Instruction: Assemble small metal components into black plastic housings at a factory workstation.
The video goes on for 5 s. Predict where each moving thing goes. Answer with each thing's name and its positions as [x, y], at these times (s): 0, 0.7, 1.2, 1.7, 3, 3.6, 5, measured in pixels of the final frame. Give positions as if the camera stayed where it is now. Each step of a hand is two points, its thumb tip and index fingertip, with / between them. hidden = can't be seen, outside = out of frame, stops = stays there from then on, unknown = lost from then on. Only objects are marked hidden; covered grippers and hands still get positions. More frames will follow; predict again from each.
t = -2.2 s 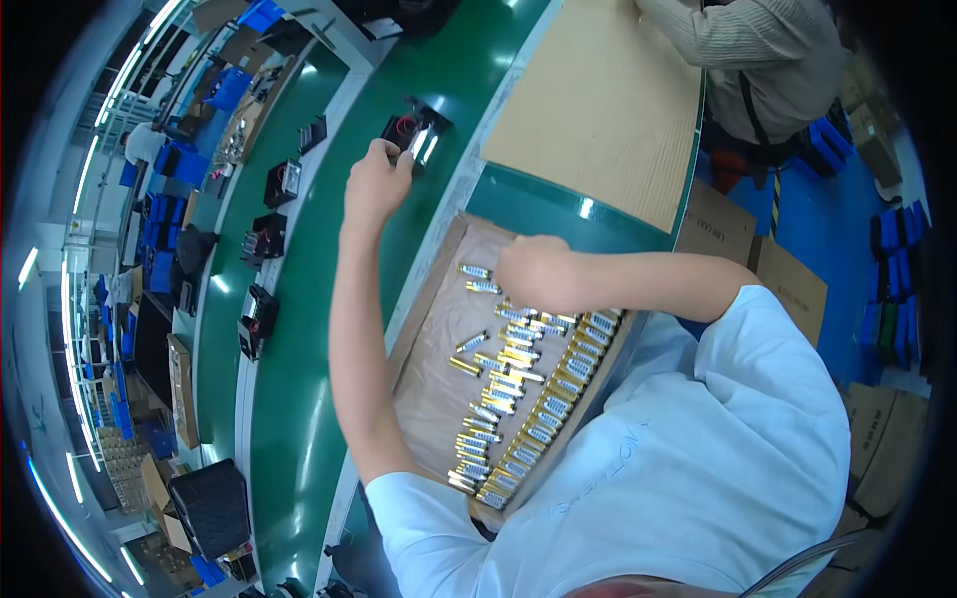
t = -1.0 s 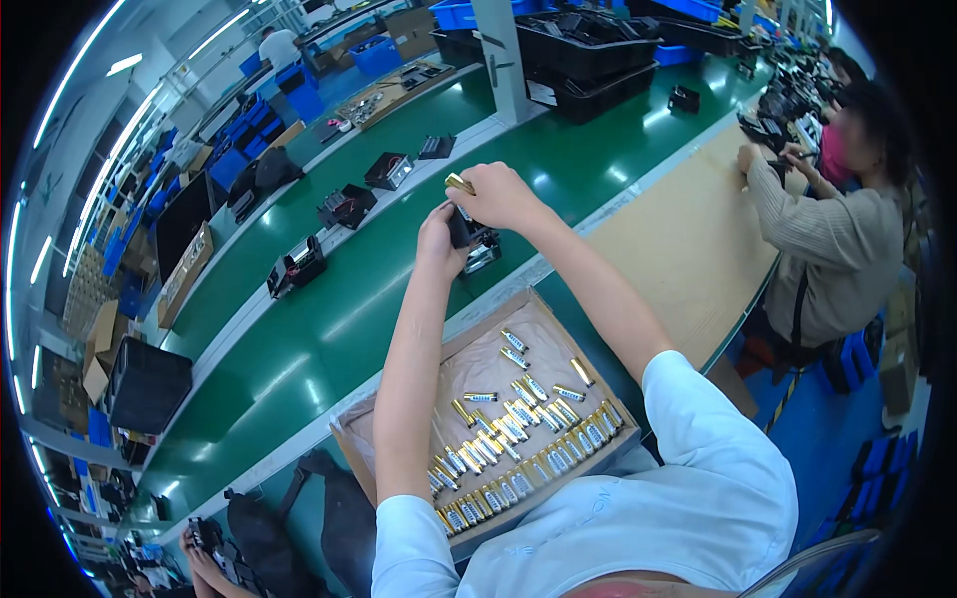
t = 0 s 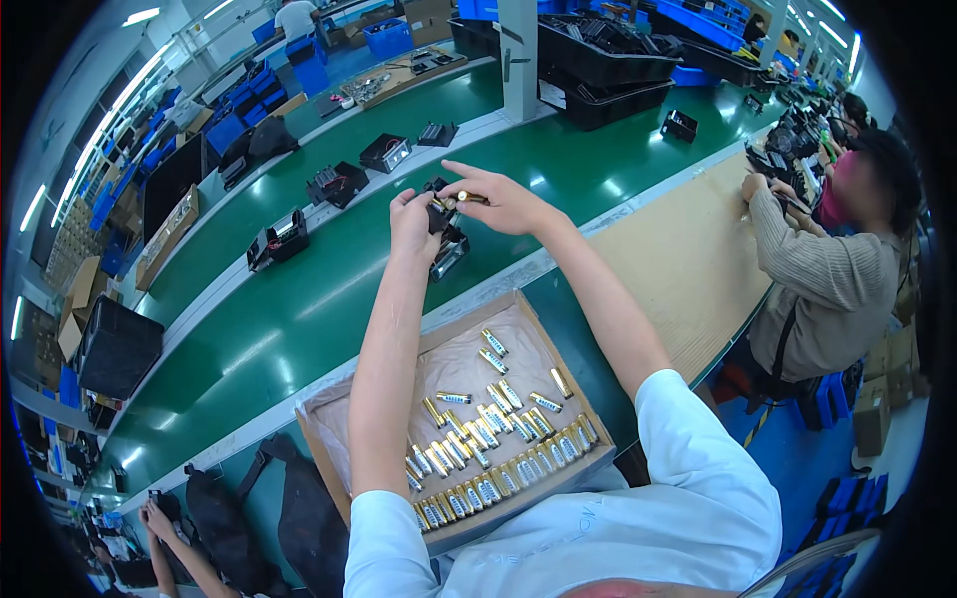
black plastic housing with battery-holder lid: [443, 221] [458, 207] [448, 210] [256, 366] stops
bunch of gold AA batteries: [465, 197] [460, 193] [447, 207] hidden hidden [270, 364] [270, 364]
left hand: [427, 193]/[411, 189] [472, 210]/[443, 177] [464, 214]/[439, 181] [436, 199]/[420, 181] [497, 347]/[487, 392] outside outside
right hand: [465, 206]/[444, 193] [468, 181]/[454, 168] [463, 189]/[456, 181] [450, 194]/[438, 177] [511, 318]/[504, 303] [439, 389]/[431, 394] [438, 393]/[423, 392]

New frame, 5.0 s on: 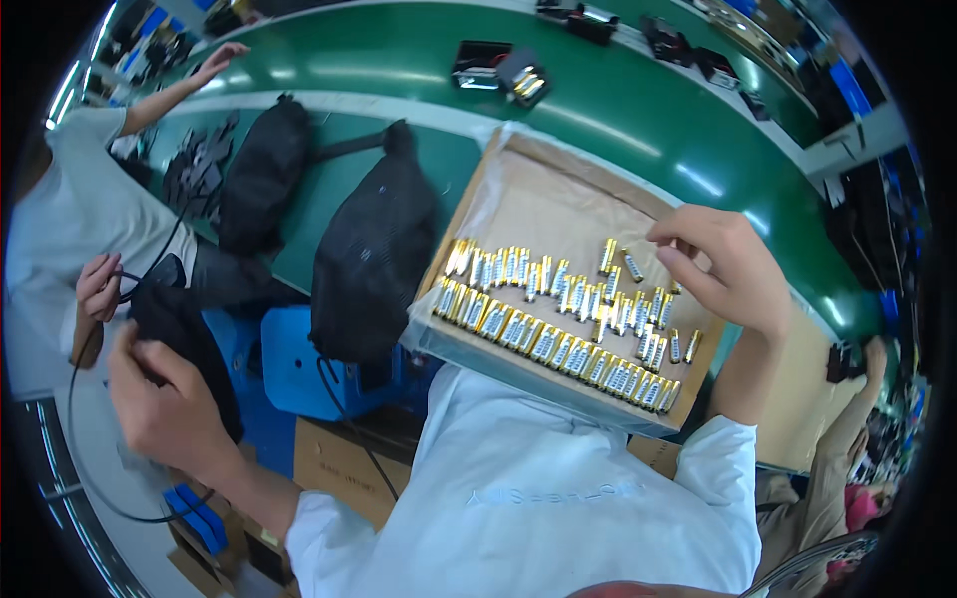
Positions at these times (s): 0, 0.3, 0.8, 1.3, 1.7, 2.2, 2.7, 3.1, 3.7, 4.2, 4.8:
left hand: [142, 349]/[129, 326] [549, 122]/[531, 120] [835, 175]/[806, 176] [828, 77]/[834, 139] [778, 90]/[842, 166] [779, 128]/[818, 167] [788, 146]/[821, 178] [802, 172]/[821, 185] [820, 186]/[825, 188] [793, 183]/[805, 182] [794, 202]/[811, 179]
right hand: [674, 253]/[664, 238] [721, 251]/[716, 233] [799, 223]/[815, 196] [794, 228]/[817, 180] [785, 172]/[810, 129] [756, 167]/[776, 137] [760, 179]/[774, 146] [760, 180]/[771, 154] [761, 178]/[770, 154] [764, 185]/[776, 172] [770, 204]/[783, 187]

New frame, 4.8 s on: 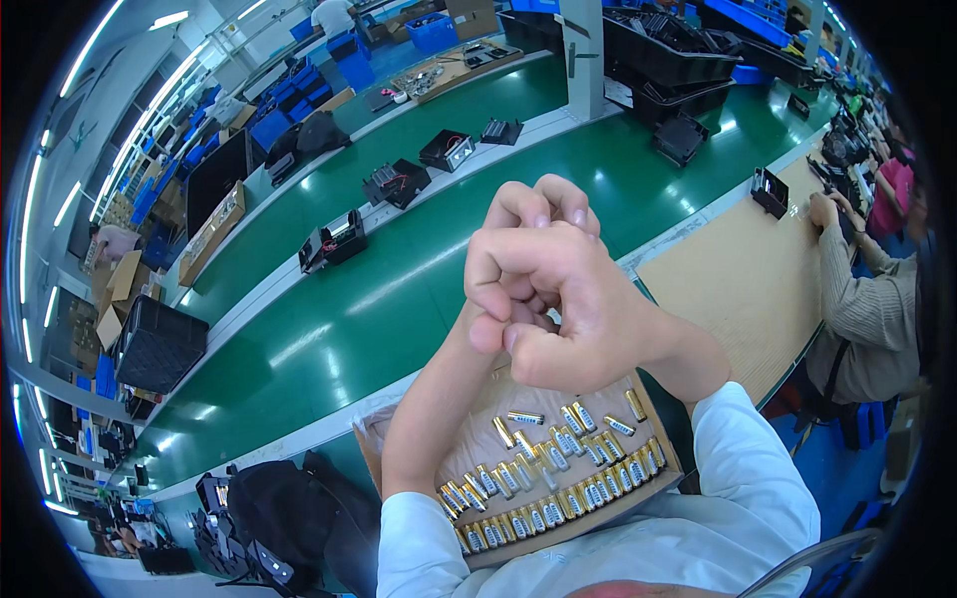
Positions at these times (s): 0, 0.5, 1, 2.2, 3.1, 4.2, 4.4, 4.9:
left hand: [527, 322]/[538, 233] [509, 368]/[539, 227] [541, 355]/[533, 235] [528, 328]/[528, 234] [493, 321]/[518, 225] [423, 315]/[520, 219] [426, 303]/[528, 215] [451, 166]/[483, 182]
right hand: [518, 339]/[505, 320] [521, 345]/[515, 329] [531, 346]/[523, 333] [517, 339]/[519, 319] [498, 313]/[509, 303] [483, 312]/[490, 296] [478, 298]/[486, 294] [514, 180]/[507, 160]

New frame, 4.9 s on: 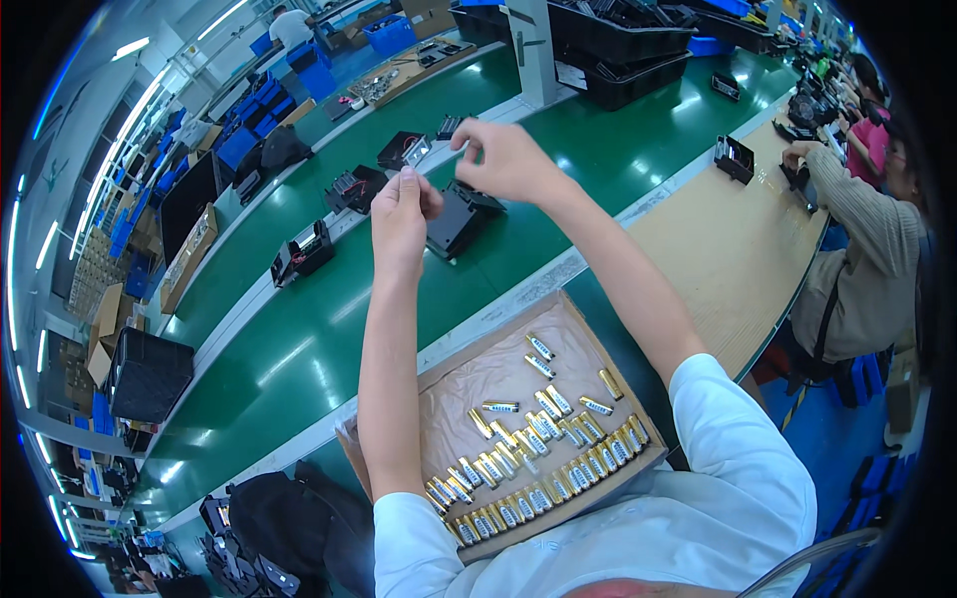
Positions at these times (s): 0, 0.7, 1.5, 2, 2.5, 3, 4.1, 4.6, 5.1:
black plastic housing with battery-holder lid: [456, 221] [440, 234] [474, 211] [478, 220] [458, 228] [451, 224] [468, 219] [467, 222] [462, 242]
bunch of gold AA batteries: [540, 356] [540, 356] [533, 347] [481, 177] [450, 200] [443, 210] [468, 210] [472, 221] [481, 233]
left hand: [402, 167]/[436, 179] [429, 189]/[411, 212] [466, 201]/[459, 186] [455, 181]/[462, 174] [433, 182]/[439, 182] [442, 186]/[426, 180] [480, 214]/[453, 183] [475, 234]/[449, 180] [450, 222]/[430, 198]
right hand: [467, 174]/[459, 154] [445, 218]/[439, 193] [537, 358]/[550, 340] [481, 195]/[506, 204] [447, 201]/[452, 192] [459, 206]/[449, 185] [485, 191]/[484, 170] [475, 208]/[468, 195] [583, 111]/[597, 99]

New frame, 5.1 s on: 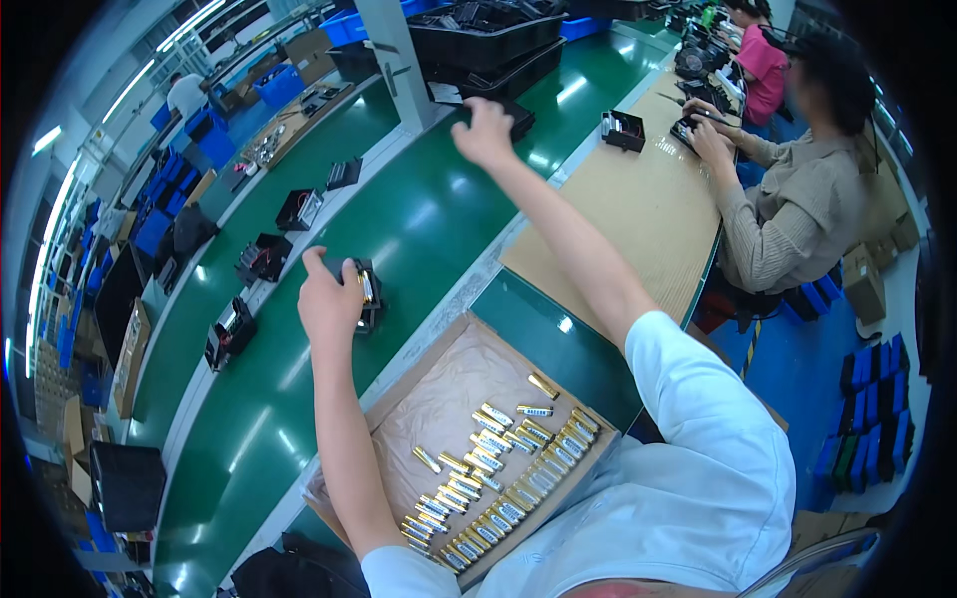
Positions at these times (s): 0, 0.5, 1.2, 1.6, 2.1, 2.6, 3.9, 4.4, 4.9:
black plastic housing with battery-holder lid: [360, 295] [356, 316] [210, 525] stops
black plastic housing with battery-holder lid: [510, 120] [494, 129] [401, 249] [385, 297] [376, 315] [381, 308] [377, 292] [352, 299] [355, 287]
bunch of gold AA batteries: [366, 287] [364, 313] hidden hidden [288, 442] stops
bunch of gold AA batteries: hidden hidden hidden hidden [483, 419] [476, 415] [369, 230] [368, 265] [365, 261]
left hand: [345, 278]/[322, 259] [335, 273]/[323, 264] [361, 267]/[350, 247] [379, 282]/[368, 242] [378, 273]/[371, 252] [390, 257]/[376, 233] [346, 246]/[357, 247] [334, 247]/[337, 251] [342, 256]/[327, 256]
right hand: [451, 130]/[463, 114] [491, 124]/[510, 127] [421, 265]/[409, 261] [431, 272]/[420, 273] [491, 416]/[503, 396] [484, 425]/[504, 399] [371, 251]/[387, 251] [368, 272]/[350, 264] [367, 268]/[340, 248]

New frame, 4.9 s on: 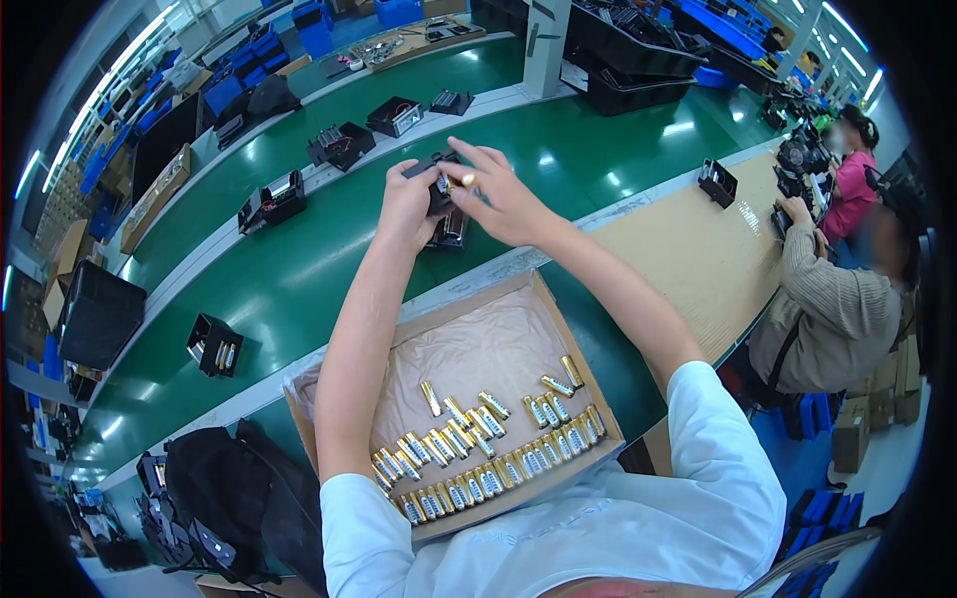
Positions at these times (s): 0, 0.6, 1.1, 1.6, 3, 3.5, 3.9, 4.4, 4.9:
black plastic housing with battery-holder lid: [444, 197] [455, 193] [447, 232] hidden [388, 247] stops
bunch of gold AA batteries: [462, 179] [462, 186] hidden hidden [381, 242] stops
left hand: [437, 167]/[417, 162] [470, 204]/[441, 158] [432, 199]/[414, 175] [497, 217]/[496, 227] [450, 240]/[572, 184] [480, 296]/[558, 208] [532, 296]/[556, 211] [549, 270]/[555, 208] [535, 250]/[550, 176]
right hand: [460, 187]/[442, 157] [474, 170]/[466, 162] [484, 183]/[475, 168] [510, 266]/[478, 215] [522, 285]/[472, 284] [513, 315]/[468, 321] [504, 311]/[472, 325] [506, 321]/[474, 327] [502, 304]/[458, 308]

